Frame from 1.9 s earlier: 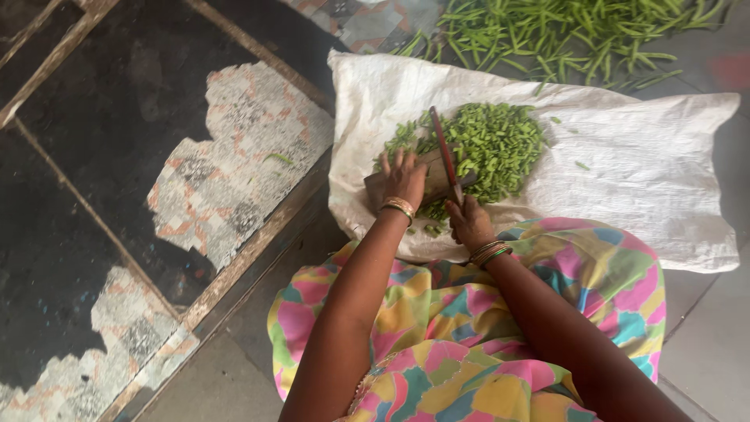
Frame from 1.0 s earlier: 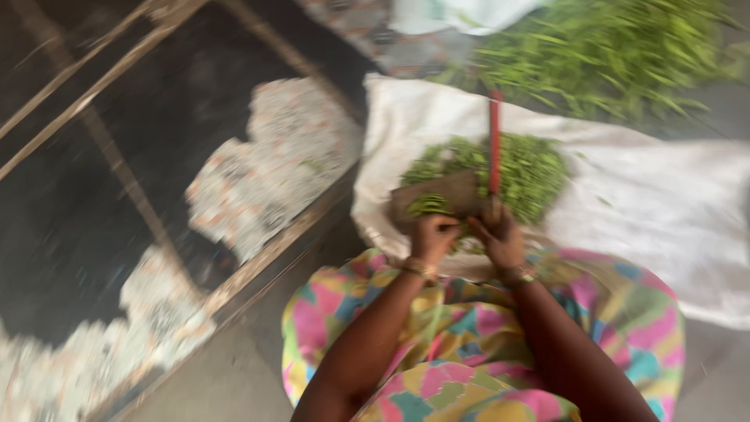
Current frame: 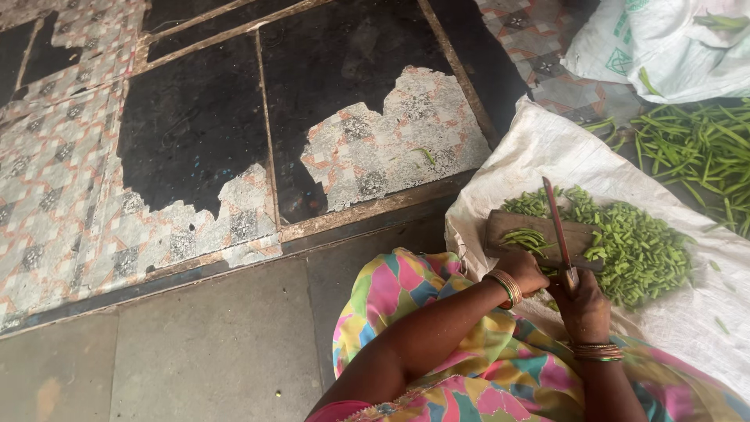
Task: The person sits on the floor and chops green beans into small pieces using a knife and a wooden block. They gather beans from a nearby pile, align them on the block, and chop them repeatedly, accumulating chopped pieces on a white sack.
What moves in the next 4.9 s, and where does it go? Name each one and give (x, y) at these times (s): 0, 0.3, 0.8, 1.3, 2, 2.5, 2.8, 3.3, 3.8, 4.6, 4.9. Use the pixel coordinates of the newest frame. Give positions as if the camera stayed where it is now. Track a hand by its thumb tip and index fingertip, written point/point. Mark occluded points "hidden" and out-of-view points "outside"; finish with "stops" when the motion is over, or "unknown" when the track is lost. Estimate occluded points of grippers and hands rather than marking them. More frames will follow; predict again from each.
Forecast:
red-bladed knife: (560, 239) (553, 253) (609, 254) (676, 255) (626, 233) (628, 238) (633, 240) (547, 242) (563, 246) (532, 253) (541, 233)
left hand: (545, 282)/(531, 290) (539, 284)/(534, 287) (551, 283)/(535, 292) (489, 251)/(489, 250) (547, 272)/(547, 267) (523, 229)/(526, 222) (538, 247)/(534, 220) (517, 236)/(525, 225) (523, 239)/(525, 235) (521, 241)/(520, 241) (518, 251)/(521, 233)
right hand: (549, 282)/(569, 278) (546, 281)/(567, 277) (560, 287)/(579, 285) (596, 276)/(602, 281) (563, 273)/(575, 272) (566, 271)/(574, 275) (571, 270)/(582, 274) (539, 283)/(554, 287) (542, 278)/(545, 279) (523, 280)/(533, 285) (528, 277)/(533, 280)

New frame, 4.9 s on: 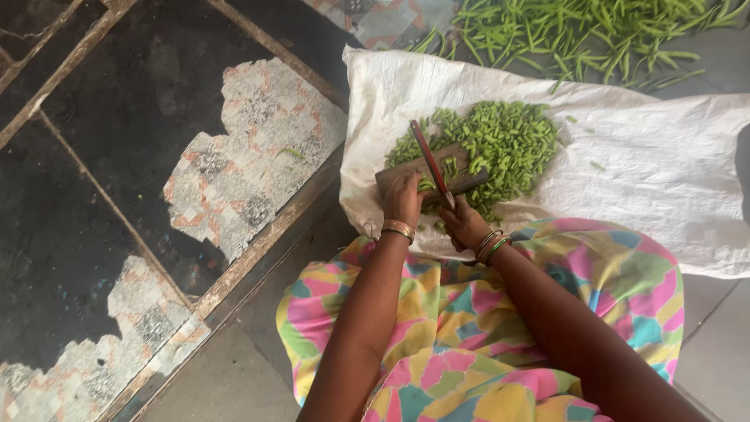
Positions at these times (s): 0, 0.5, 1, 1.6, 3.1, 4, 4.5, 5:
red-bladed knife: (435, 171) (430, 198) (422, 186) (428, 188) (453, 179) (516, 176) (558, 174) (558, 174)
left hand: (423, 197)/(417, 180) (418, 193)/(414, 179) (417, 194)/(414, 185) (410, 203)/(399, 188) (360, 170)/(352, 169) (379, 175)/(373, 172) (401, 199)/(394, 192) (442, 240)/(437, 223)
right hand: (443, 217)/(449, 216) (442, 229)/(453, 221) (432, 220)/(440, 215) (440, 229)/(446, 224) (449, 214)/(454, 220) (514, 174)/(525, 174) (634, 213)/(633, 203) (685, 281)/(669, 277)

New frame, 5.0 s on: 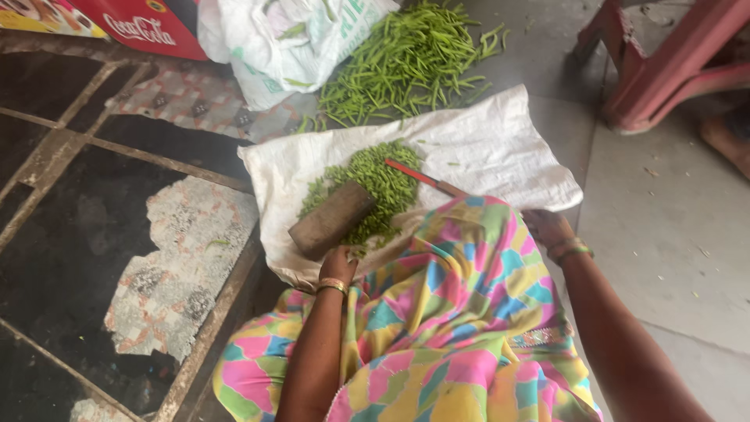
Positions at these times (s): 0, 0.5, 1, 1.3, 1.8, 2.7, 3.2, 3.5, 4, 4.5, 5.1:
large bunch of whole green beans: hidden hidden hidden hidden hidden hidden (398, 43) (408, 31) (427, 166) (394, 257) (388, 235)
left hand: (357, 259)/(350, 248) (372, 229)/(372, 223) (349, 125)/(343, 113) (372, 57)/(365, 53) (390, 61)/(373, 48) (413, 103)/(407, 58) (396, 62)/(385, 35) (411, 34)/(416, 35) (421, 167)/(444, 161) (395, 266)/(414, 242) (386, 243)/(406, 212)
right hand: (526, 211)/(521, 215) (529, 166)/(533, 162) (526, 205)/(540, 183) (521, 219)/(535, 197) (526, 211)/(536, 187) (526, 199)/(537, 176) (524, 196)/(534, 174) (524, 195)/(536, 171) (517, 175)/(538, 153) (390, 242)/(384, 228) (528, 170)/(509, 164)

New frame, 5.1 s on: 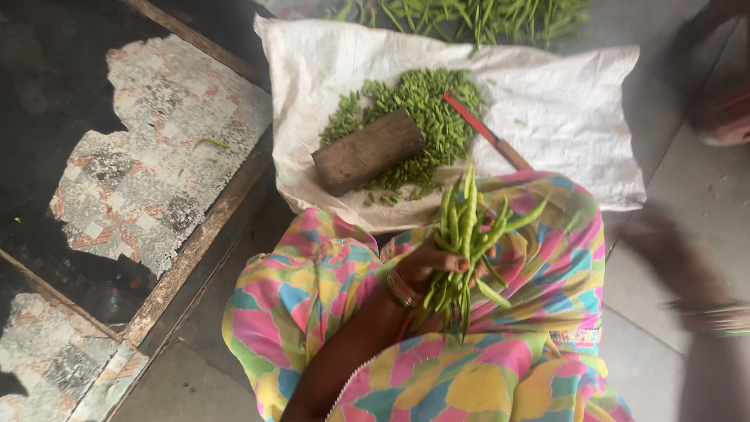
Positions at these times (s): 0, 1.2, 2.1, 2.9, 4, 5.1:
large bunch of whole green beans: (463, 249) (473, 231) (478, 237) (470, 247) (461, 246) (484, 243)
left hand: (465, 265)/(491, 223) (479, 245)/(492, 208) (498, 258)/(502, 226) (481, 231)/(484, 223) (471, 219)/(481, 214) (498, 234)/(490, 206)
right hand: (675, 221)/(633, 195) (523, 200)/(514, 184) (488, 183)/(469, 187) (621, 156)/(592, 164) (495, 266)/(495, 240) (510, 236)/(491, 225)

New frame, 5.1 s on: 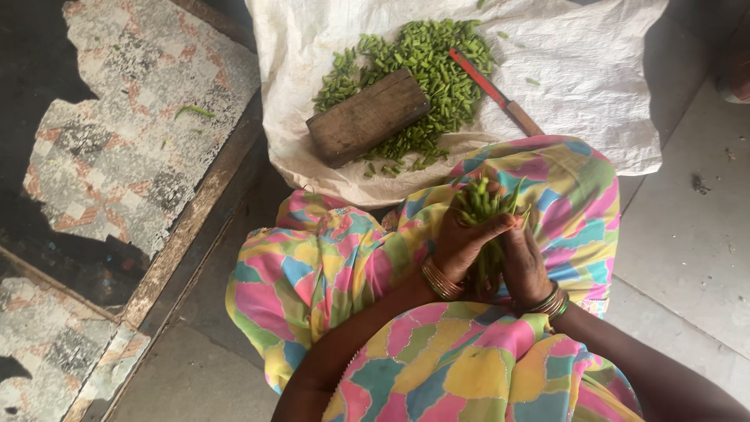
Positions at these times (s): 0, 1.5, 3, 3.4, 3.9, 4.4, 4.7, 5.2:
large bunch of whole green beans: (487, 229) (527, 239) (511, 239) (502, 239) (499, 240) (547, 242) (544, 232) (568, 217)
left hand: (504, 220)/(495, 189) (554, 194)/(556, 192) (482, 219)/(486, 218) (486, 229)/(488, 230) (485, 234)/(483, 227) (164, 158)/(137, 138) (454, 245)/(453, 212) (427, 199)/(428, 212)
right hand: (515, 221)/(495, 208) (529, 234)/(500, 215) (506, 243)/(484, 209) (505, 237)/(480, 230) (507, 233)/(483, 228) (559, 232)/(525, 226) (559, 220)/(525, 222) (590, 210)/(554, 191)

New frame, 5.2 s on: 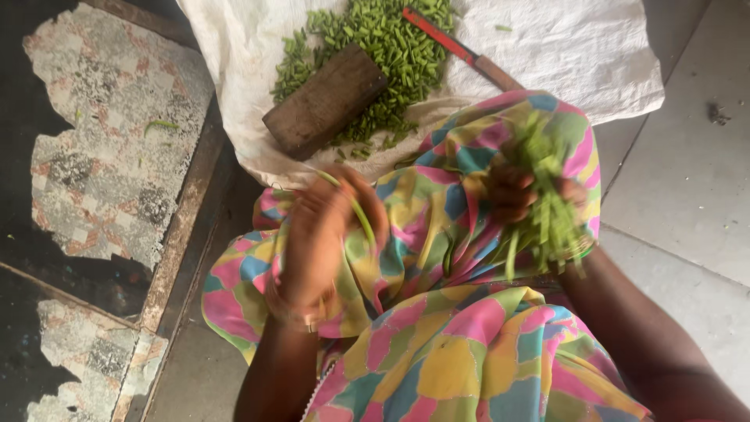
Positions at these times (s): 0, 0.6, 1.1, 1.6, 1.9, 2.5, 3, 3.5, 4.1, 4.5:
large bunch of whole green beans: (541, 193) (575, 179) (404, 143) (328, 97) (328, 108) (333, 124) (348, 136) (329, 134) (267, 140) (271, 139)
left hand: (358, 203)/(364, 215) (457, 263)/(443, 254) (290, 124)/(313, 128) (297, 96)/(323, 95) (337, 116)/(319, 79) (331, 113)/(340, 105) (343, 121)/(354, 97) (321, 105)/(333, 98) (243, 112)/(244, 97) (252, 109)/(250, 92)
right hand: (566, 184)/(526, 163) (609, 168)/(567, 155) (409, 113)/(380, 116) (319, 106)/(323, 69) (361, 76)/(325, 88) (333, 77)/(327, 81) (352, 44)/(321, 29) (321, 112)/(308, 103) (393, 97)/(399, 92) (385, 112)/(380, 113)

